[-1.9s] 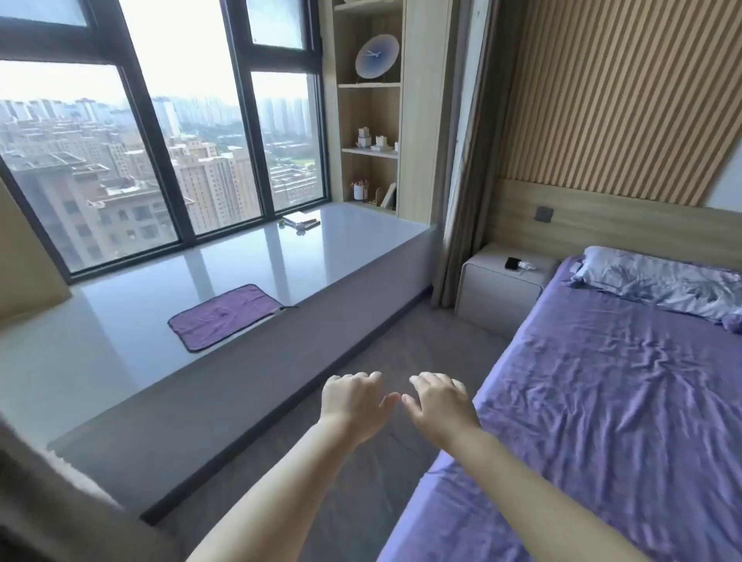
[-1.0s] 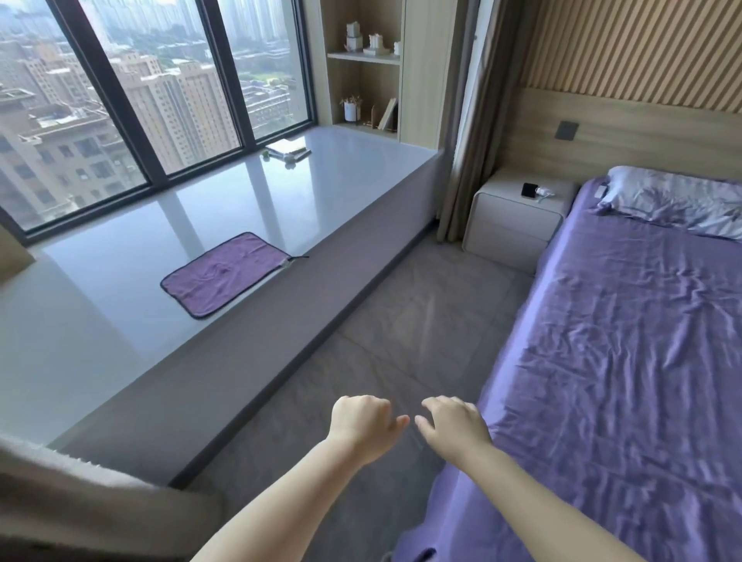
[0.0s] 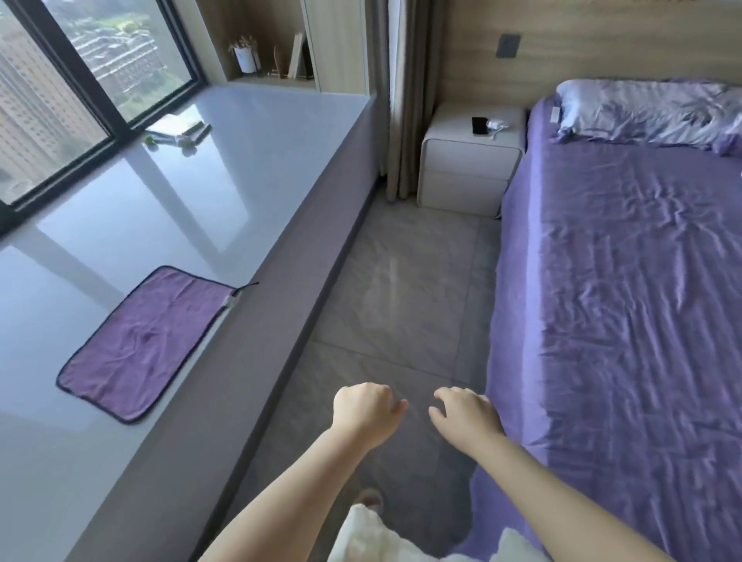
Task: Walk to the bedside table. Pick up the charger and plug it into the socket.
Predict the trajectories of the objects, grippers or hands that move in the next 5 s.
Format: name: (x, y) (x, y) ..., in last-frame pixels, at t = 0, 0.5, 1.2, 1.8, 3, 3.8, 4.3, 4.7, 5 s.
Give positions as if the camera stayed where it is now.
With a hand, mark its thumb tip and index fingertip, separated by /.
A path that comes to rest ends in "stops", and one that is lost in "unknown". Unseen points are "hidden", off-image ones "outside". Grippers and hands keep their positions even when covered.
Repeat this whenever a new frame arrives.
left hand: (401, 396)/(380, 415) (395, 344)/(381, 355) (432, 254)/(421, 262) (432, 183)/(426, 188) (473, 103)/(468, 109) (487, 87)/(482, 92) (499, 87)/(496, 92) (494, 99)/(494, 105) (492, 112)/(494, 114)
right hand: (435, 404)/(439, 394) (436, 352)/(444, 349) (465, 261)/(471, 263) (457, 185)/(466, 190) (496, 108)/(502, 114) (511, 90)/(514, 96) (511, 90)/(514, 95) (503, 103)/(506, 105) (494, 114)/(499, 114)

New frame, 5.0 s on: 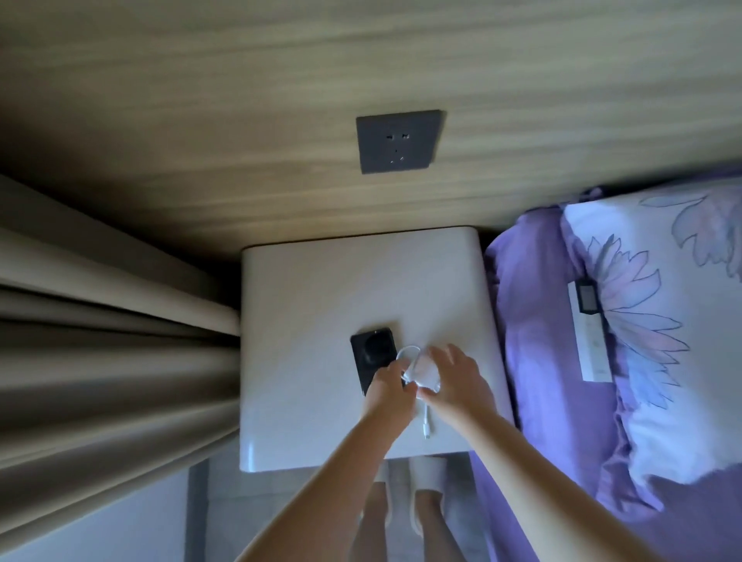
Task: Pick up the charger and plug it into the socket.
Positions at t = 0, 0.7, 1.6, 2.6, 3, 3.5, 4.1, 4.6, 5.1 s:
white charger plug: (424, 371) (412, 350) (346, 294) (359, 296) (364, 297) (391, 303) (387, 293) (377, 293) (376, 271)
white charging cable: (422, 394) (427, 366) (384, 329) (440, 314) (376, 353) (394, 353) (377, 391) (383, 373) (391, 373)
left hand: (409, 380)/(413, 355) (420, 340)/(403, 345) (341, 299)/(351, 293) (352, 309)/(343, 272) (363, 313)/(350, 266) (335, 323)/(355, 272) (389, 311)/(386, 284) (368, 295)/(369, 277) (383, 257)/(353, 265)
right hand: (418, 381)/(428, 346) (416, 368)/(412, 336) (415, 329)/(411, 310) (451, 312)/(461, 331) (399, 290)/(391, 283) (388, 310)/(392, 286) (394, 282)/(384, 269) (405, 280)/(399, 285) (356, 306)/(381, 240)

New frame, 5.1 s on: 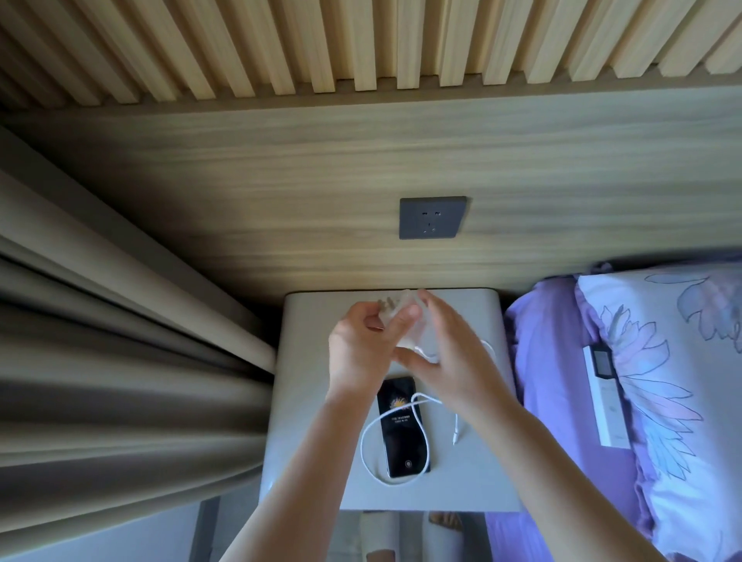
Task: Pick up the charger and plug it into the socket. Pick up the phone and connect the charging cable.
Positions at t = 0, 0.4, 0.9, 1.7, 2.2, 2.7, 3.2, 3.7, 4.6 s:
white charger plug: (408, 319) (436, 278) (435, 249) (430, 235) stops
white charging cable: (415, 411) (423, 414) (424, 382) (410, 360) (419, 386) (373, 350) (404, 396) (447, 416) (458, 409)
left hand: (415, 306)/(390, 311) (427, 326)/(428, 315) (424, 321)/(436, 323) (416, 315)/(428, 312) (423, 410)/(433, 401) (380, 349)/(393, 340) (361, 361)/(365, 339) (393, 406)/(407, 414) (443, 469)/(449, 468)
right hand: (390, 346)/(414, 293) (434, 277)/(421, 275) (430, 242)/(426, 253) (427, 221)/(429, 239) (434, 303)/(429, 305) (378, 461)/(364, 418) (397, 399)/(389, 396) (461, 386)/(455, 380) (468, 421)/(459, 417)

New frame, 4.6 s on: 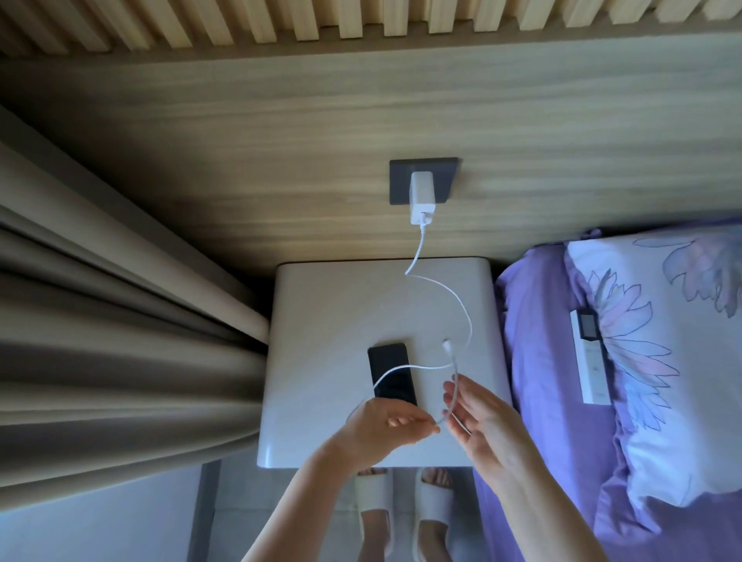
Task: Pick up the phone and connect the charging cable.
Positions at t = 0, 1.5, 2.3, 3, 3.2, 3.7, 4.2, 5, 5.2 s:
white charging cable: (446, 369) (411, 359) (566, 447) hidden hidden hidden hidden hidden hidden
black smartphone: (394, 385) (364, 353) (311, 181) outside outside outside outside hidden hidden
left hand: (431, 424)/(437, 423) (351, 347)/(351, 346) (228, 157)/(284, 156) outside unknown
right hand: (456, 380)/(447, 377) (417, 359)/(408, 360) (453, 251)/(464, 263) unknown

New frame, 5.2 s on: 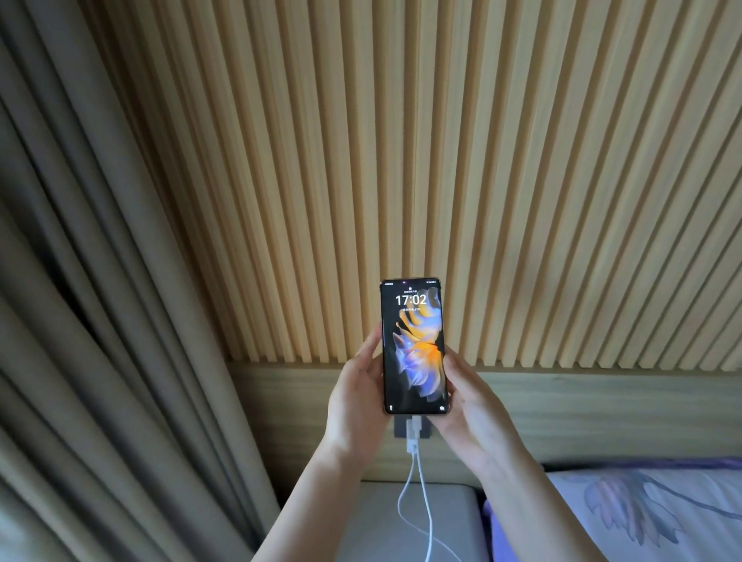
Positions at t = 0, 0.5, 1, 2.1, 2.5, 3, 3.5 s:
white charging cable: (425, 501) (430, 514) (433, 511) outside outside outside outside
black smartphone: (414, 346) (416, 357) (418, 352) (378, 473) (367, 545) outside outside
left hand: (382, 347)/(400, 326) (383, 359)/(396, 332) (388, 354)/(407, 331) (359, 464)/(379, 459) (349, 535)/(358, 527) outside (360, 549)/(360, 561)
right hand: (440, 354)/(413, 341) (441, 364)/(420, 346) (444, 361)/(423, 340) (392, 480)/(380, 465) outside/(370, 539) outside outside

